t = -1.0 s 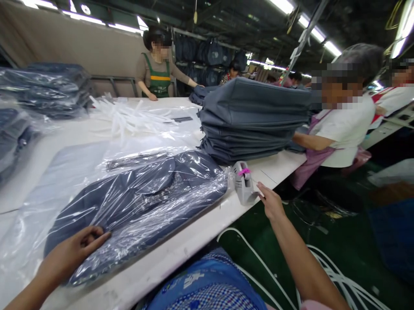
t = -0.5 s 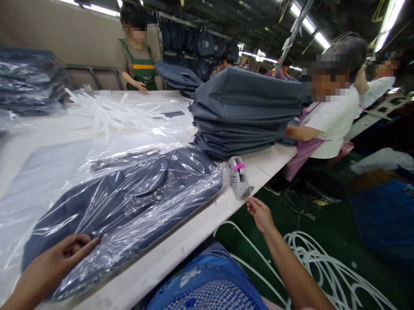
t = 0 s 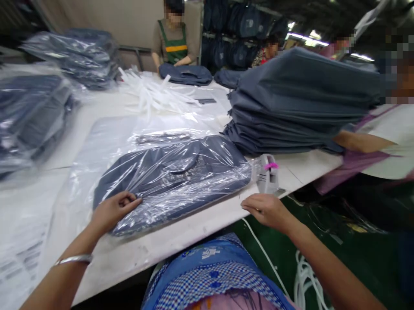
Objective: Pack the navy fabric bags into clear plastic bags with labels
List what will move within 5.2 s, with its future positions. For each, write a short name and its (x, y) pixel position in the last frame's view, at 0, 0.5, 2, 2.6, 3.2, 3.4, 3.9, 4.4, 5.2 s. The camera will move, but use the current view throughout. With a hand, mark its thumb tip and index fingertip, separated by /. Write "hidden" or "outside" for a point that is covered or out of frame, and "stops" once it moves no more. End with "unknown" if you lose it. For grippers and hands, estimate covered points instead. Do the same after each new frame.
navy bag wrapped in clear plastic: (175, 183) (175, 183) (175, 183) (175, 183) (187, 180) (191, 179) (190, 176) (192, 110) (188, 186)
piece of clear tape: (242, 207) (148, 195) (148, 192) hidden hidden hidden hidden hidden hidden
right hand: (246, 208)/(241, 208) (154, 201)/(158, 197) (151, 192)/(152, 192) (154, 185)/(151, 185) (201, 211)/(200, 212) (200, 210)/(203, 207) (198, 209)/(197, 198) (190, 148)/(188, 132) (176, 138)/(182, 139)

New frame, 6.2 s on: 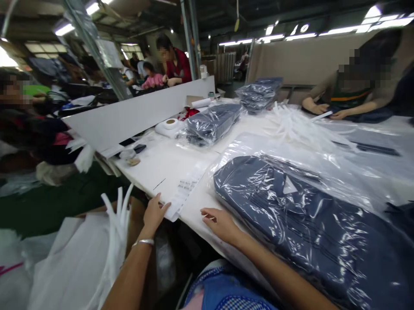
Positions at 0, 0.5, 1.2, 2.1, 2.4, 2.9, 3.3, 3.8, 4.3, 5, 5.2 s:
small white barcode sticker: hidden hidden hidden hidden hidden (194, 196) (191, 195) (190, 185) (262, 207) (304, 203) (303, 199)
left hand: (170, 202)/(162, 194) (173, 206)/(171, 200) (195, 198)/(198, 189) (195, 197)/(197, 189) (192, 193)/(190, 186) (195, 199)/(194, 188) (194, 197)/(189, 187) (188, 187)/(183, 180) (256, 213)/(261, 202) (303, 198)/(301, 188) (299, 195)/(300, 184)
right hand: (204, 219)/(199, 211) (192, 196)/(192, 194) (194, 202)/(196, 200) (194, 203)/(194, 197) (194, 201)/(195, 197) (196, 191)/(198, 195) (198, 190)/(198, 195) (203, 197)/(205, 190) (266, 211)/(263, 209) (310, 206)/(309, 201) (308, 203)/(308, 196)

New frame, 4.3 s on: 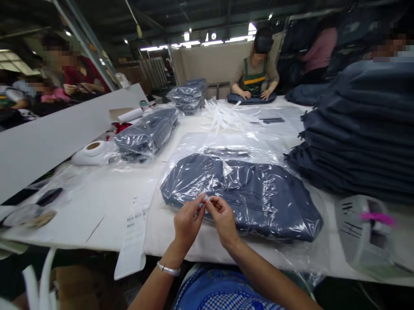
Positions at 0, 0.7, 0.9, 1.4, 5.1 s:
navy bag wrapped in clear plastic: (239, 196) (239, 196) (239, 196) (239, 196) (122, 120)
small white barcode sticker: (205, 200) (237, 179) (237, 176) (236, 182) hidden
left hand: (203, 207)/(204, 195) (234, 176)/(233, 168) (233, 174)/(233, 165) (232, 180)/(234, 169) (117, 148)/(114, 150)
right hand: (207, 202)/(207, 200) (240, 180)/(240, 176) (241, 178)/(240, 172) (240, 183)/(237, 175) unknown

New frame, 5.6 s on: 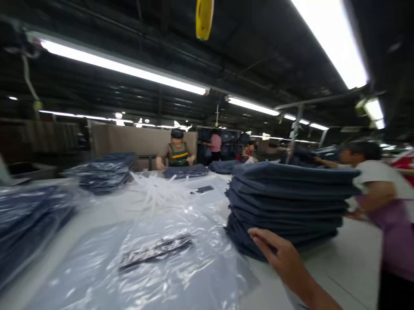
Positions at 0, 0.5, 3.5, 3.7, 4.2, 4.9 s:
navy fabric bag with handles: (294, 172) (290, 175) outside outside outside outside
right hand: (259, 239)/(252, 232) (293, 181)/(295, 171) outside outside outside outside

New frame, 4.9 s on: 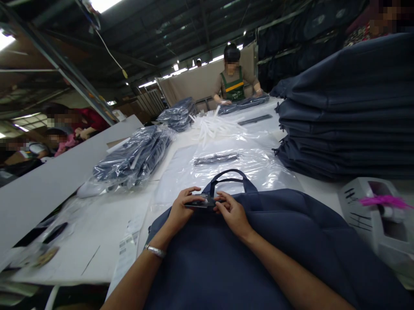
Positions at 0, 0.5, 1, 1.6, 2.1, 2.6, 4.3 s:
navy fabric bag with handles: (256, 251) (256, 251) (256, 251) (234, 263) (233, 275) (239, 266) (232, 270)
left hand: (199, 204)/(204, 200) (197, 219)/(200, 206) (201, 223)/(213, 208) (202, 227)/(217, 215) (205, 226)/(217, 216) (204, 226)/(217, 215) (238, 270)/(243, 250)
right hand: (218, 203)/(216, 192) (213, 219)/(205, 219) (213, 221)/(206, 221) (230, 174)/(227, 171) (230, 196)/(226, 193) (235, 185)/(241, 182) unknown

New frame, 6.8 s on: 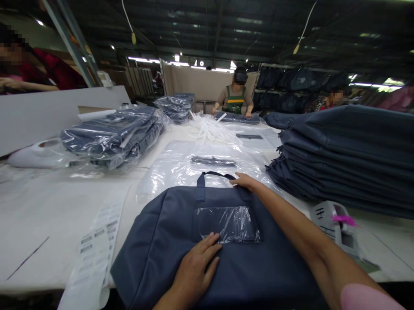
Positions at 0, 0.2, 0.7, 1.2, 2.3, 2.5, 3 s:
navy fabric bag with handles: (226, 245) (226, 244) (222, 253) (227, 257) (226, 245) stops
left hand: (216, 259)/(223, 246) (215, 258)/(222, 246) (226, 248)/(232, 231) (211, 237)/(214, 241) (216, 176)/(214, 179) stops
right hand: (228, 178)/(233, 169) (233, 181)/(232, 166) (234, 253)/(225, 252) (207, 203)/(198, 211) (204, 207)/(198, 215) (219, 190)/(214, 187) (223, 177)/(221, 179)

